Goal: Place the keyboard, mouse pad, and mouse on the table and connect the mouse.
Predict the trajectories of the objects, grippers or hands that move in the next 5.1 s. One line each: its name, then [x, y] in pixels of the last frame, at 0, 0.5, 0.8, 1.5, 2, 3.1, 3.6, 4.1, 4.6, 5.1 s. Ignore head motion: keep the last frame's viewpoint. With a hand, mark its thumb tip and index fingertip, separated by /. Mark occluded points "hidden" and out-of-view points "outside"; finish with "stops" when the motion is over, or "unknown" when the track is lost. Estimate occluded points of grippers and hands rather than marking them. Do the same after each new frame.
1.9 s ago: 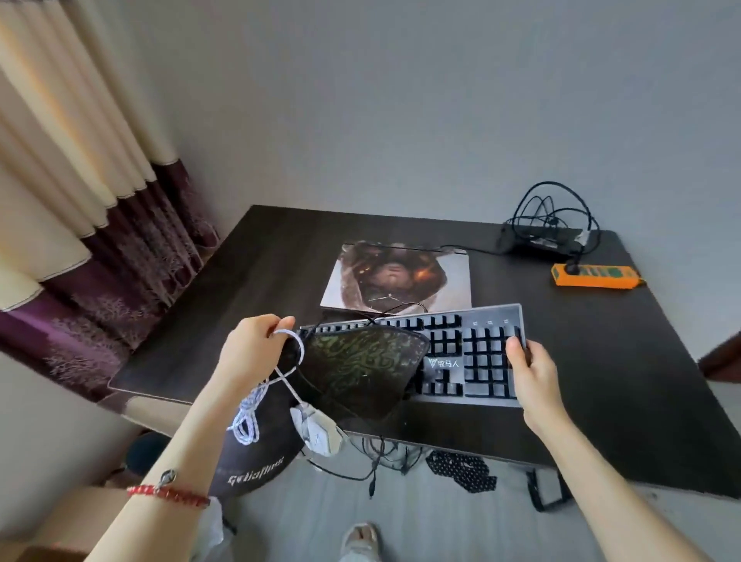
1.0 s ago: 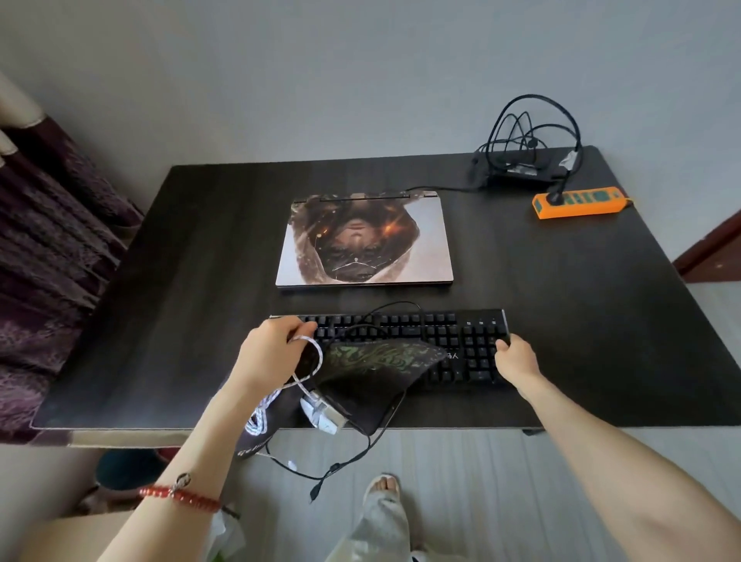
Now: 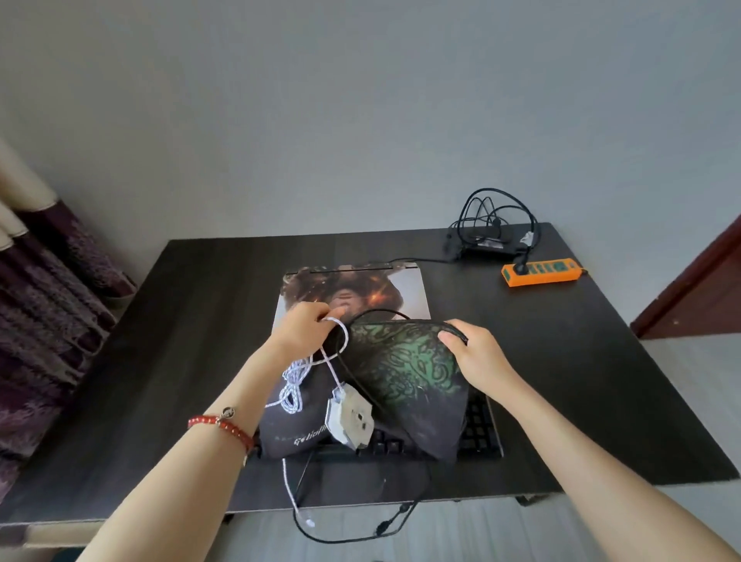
black and green mouse pad: [376, 385] [409, 369] [412, 374] [419, 385] [428, 375] [566, 380] [566, 370] [573, 367] stops
white wired mouse: [348, 417] [354, 383] [358, 381] [369, 398] [364, 397] [406, 364] stops
white braided mouse cable: [293, 385] [318, 361] [326, 364] [334, 408] hidden [334, 391] [334, 391] [334, 391] [352, 378] [345, 349]
left hand: [341, 308]/[321, 331] [353, 301]/[356, 303] [360, 321]/[368, 326] [385, 354]/[379, 365] [365, 368]/[361, 359] [502, 376]/[488, 359] [517, 384]/[497, 345] [509, 360]/[498, 342] [372, 388]/[344, 360] [336, 356]/[339, 343]
right hand: [439, 330]/[434, 333] [463, 320]/[445, 315] [442, 330]/[437, 329] [428, 317]/[440, 311] [426, 314]/[417, 310] [588, 429]/[590, 425] [599, 415]/[597, 430] [586, 398]/[590, 417] [420, 373]/[399, 353] [412, 365]/[407, 350]

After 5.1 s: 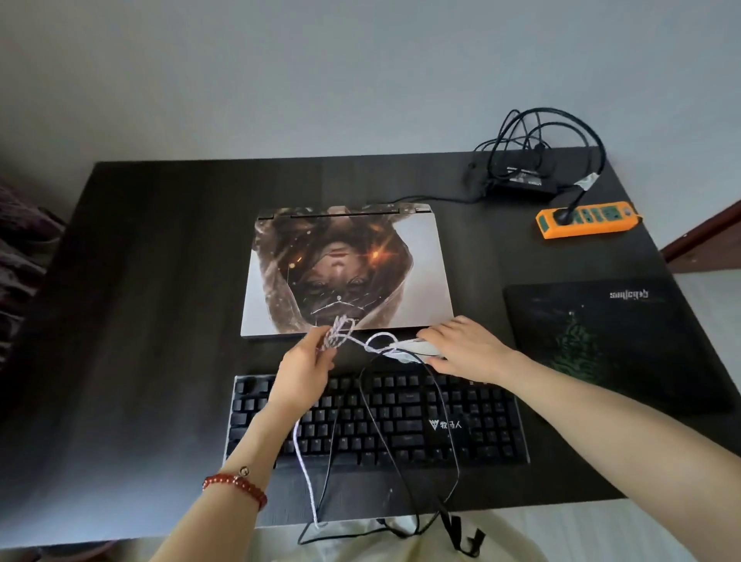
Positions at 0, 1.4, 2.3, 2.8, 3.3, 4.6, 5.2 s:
white wired mouse: [419, 349] [552, 245] [577, 333] [604, 333] [598, 339] stops
white braided mouse cable: [339, 331] [457, 263] [483, 320] [501, 331] [511, 303] [598, 409] [548, 392]
black keyboard cable: [405, 487] [495, 428] [531, 421] [558, 419] [542, 504] stops
left hand: [328, 347]/[332, 328] [425, 299]/[437, 247] [460, 330]/[462, 307] [469, 331]/[476, 320] [458, 355]/[468, 355] [518, 342]/[523, 337] [547, 412]/[529, 362]
right hand: [425, 355]/[418, 330] [555, 252]/[558, 233] [580, 322]/[579, 312] [564, 314]/[555, 299] [516, 297]/[513, 309] [589, 401]/[583, 394] [565, 392]/[563, 390]

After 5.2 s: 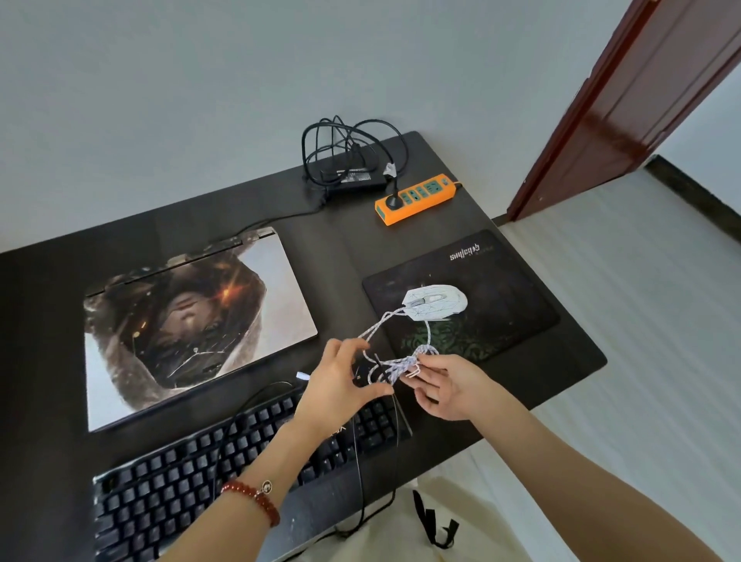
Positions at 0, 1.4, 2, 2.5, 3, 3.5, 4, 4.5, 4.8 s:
white braided mouse cable: [399, 367] [348, 316] [300, 344] [367, 260] [372, 239] [321, 270] [328, 330] [337, 333] [339, 330]
left hand: [393, 388]/[371, 349] [349, 282]/[364, 288] [290, 296]/[295, 298] [357, 256]/[347, 230] [358, 242]/[355, 231] [308, 272]/[309, 264] [339, 273]/[342, 276] [341, 267]/[333, 266] [342, 286]/[329, 282]
right hand: [412, 362]/[409, 362] [370, 309]/[361, 292] [490, 252]/[481, 249] [470, 369]/[465, 383] [406, 306]/[390, 306] [517, 237]/[509, 253] [427, 258]/[401, 260] [376, 288]/[371, 287] [338, 255]/[334, 264]

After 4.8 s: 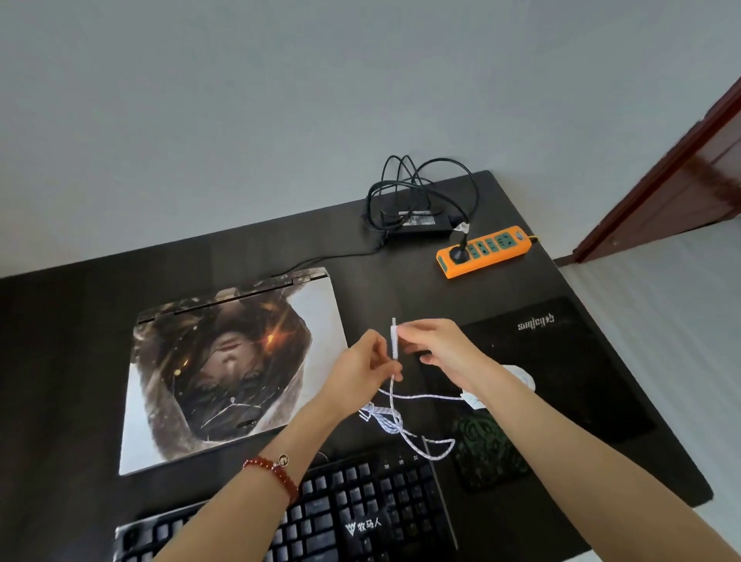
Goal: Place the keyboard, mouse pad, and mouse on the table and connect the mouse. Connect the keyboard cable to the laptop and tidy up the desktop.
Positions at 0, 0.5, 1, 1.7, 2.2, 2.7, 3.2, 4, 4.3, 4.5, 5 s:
white wired mouse: [504, 385] [504, 385] [504, 385] [504, 385] [504, 385] [504, 385] [483, 374] [521, 366] [526, 372] stops
white braided mouse cable: [388, 417] [375, 402] [374, 417] [375, 419] [375, 411] [400, 315] [433, 290] stops
left hand: [396, 362]/[383, 359] [335, 354]/[322, 329] [330, 344]/[321, 322] [330, 341]/[321, 323] [330, 345]/[322, 324] [330, 360]/[320, 333] [340, 361]/[323, 335] [353, 393]/[338, 367] [301, 461]/[288, 436] [235, 548]/[200, 537] outside
right hand: [397, 328]/[390, 335] [439, 261]/[438, 236] [361, 335]/[354, 328] [353, 336]/[346, 332] [357, 338]/[355, 323] [396, 325]/[401, 307] [454, 384]/[443, 349] [500, 377]/[527, 345] [464, 410]/[465, 374] [384, 492]/[368, 465] outside

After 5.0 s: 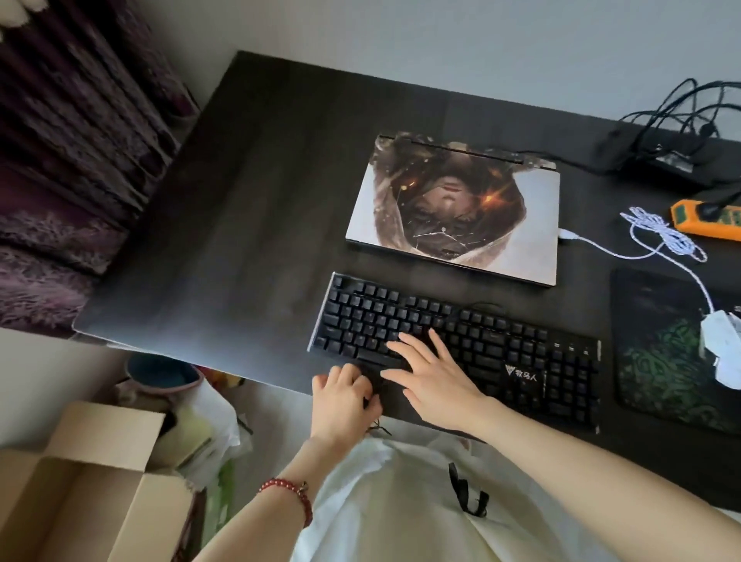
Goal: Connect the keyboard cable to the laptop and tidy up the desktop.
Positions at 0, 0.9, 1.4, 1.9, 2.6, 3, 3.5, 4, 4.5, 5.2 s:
black keyboard cable: [375, 423] [294, 120] outside outside outside outside outside [290, 4] [262, 89] [233, 152]
left hand: [375, 394]/[365, 396] [260, 118]/[269, 111] [213, 8]/[216, 15] outside outside outside outside [258, 13]/[270, 28] [194, 88]/[206, 90] [317, 148]/[327, 158]
right hand: [403, 381]/[380, 363] [317, 127]/[301, 117] [558, 31]/[526, 46] outside outside outside [381, 17]/[371, 24] [335, 17]/[334, 18] [385, 127]/[394, 131] [353, 155]/[350, 147]

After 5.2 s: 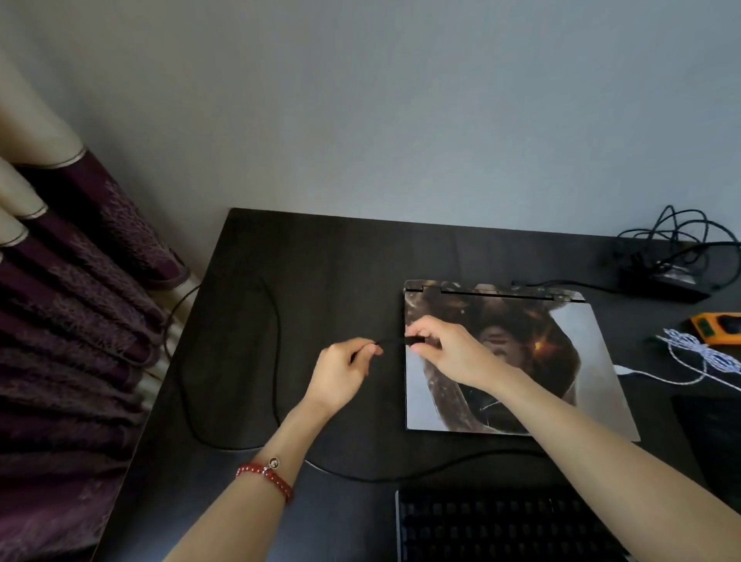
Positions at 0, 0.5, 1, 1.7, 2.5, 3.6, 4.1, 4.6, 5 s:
black keyboard: [538, 527] [538, 527] [538, 527] [538, 527] [538, 527] [538, 527] outside outside outside
black keyboard cable: [276, 371] [273, 393] [271, 403] [271, 395] [269, 390] [261, 403] stops
left hand: [371, 344]/[380, 349] [385, 352]/[385, 344] [384, 352]/[387, 346] [384, 363]/[386, 355] [388, 365]/[390, 356] [384, 375]/[380, 348] [421, 522]/[391, 496] [445, 528]/[389, 484] [434, 534]/[385, 494]
right hand: [411, 345]/[403, 332] [437, 350]/[434, 328] [435, 365]/[431, 340] [433, 363]/[432, 341] [434, 368]/[432, 340] [450, 376]/[443, 353] [659, 528]/[684, 506] [661, 541]/[699, 517] [664, 550]/[701, 520]

